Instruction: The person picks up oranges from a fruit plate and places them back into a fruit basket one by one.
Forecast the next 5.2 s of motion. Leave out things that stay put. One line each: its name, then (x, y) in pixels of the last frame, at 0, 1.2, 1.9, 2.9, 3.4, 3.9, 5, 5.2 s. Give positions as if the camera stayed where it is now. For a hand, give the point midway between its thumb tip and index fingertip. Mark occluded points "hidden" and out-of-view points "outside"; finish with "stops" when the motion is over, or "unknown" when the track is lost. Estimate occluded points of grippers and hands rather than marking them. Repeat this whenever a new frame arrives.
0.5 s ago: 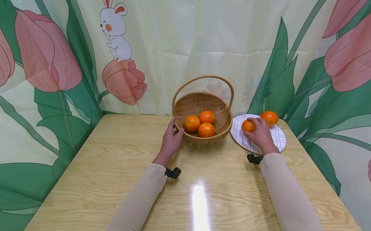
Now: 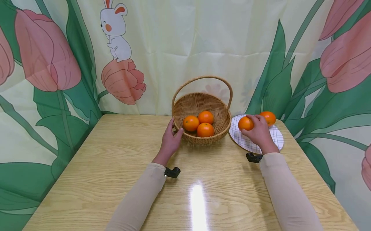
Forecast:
round orange: (246, 124) (241, 116) (234, 114) (223, 115) (219, 117) (217, 118) stops
right hand: (248, 123) (242, 114) (234, 112) (222, 114) (218, 117) (216, 119) (222, 119) (225, 118)

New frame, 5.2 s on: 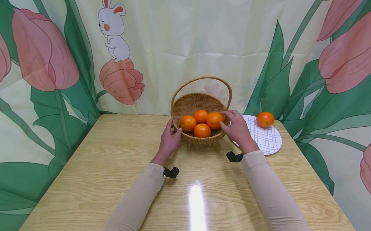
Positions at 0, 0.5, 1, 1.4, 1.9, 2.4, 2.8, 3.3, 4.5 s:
right hand: (223, 118) (234, 113) (241, 111) (247, 111) (252, 110) (256, 110) (259, 110) (264, 112) (263, 117)

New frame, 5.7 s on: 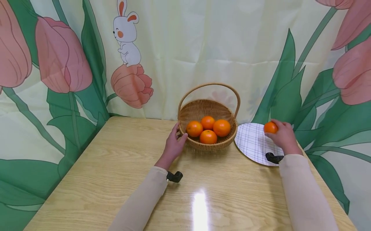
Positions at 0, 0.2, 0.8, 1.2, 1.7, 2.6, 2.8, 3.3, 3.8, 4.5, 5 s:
round orange: (272, 129) (271, 128) (262, 126) (257, 125) (248, 126) (232, 127) (228, 127) (219, 131) (211, 133) (197, 136) (195, 135)
right hand: (272, 128) (271, 127) (262, 123) (256, 123) (247, 123) (230, 125) (226, 126) (217, 129) (209, 133) (201, 133) (206, 134)

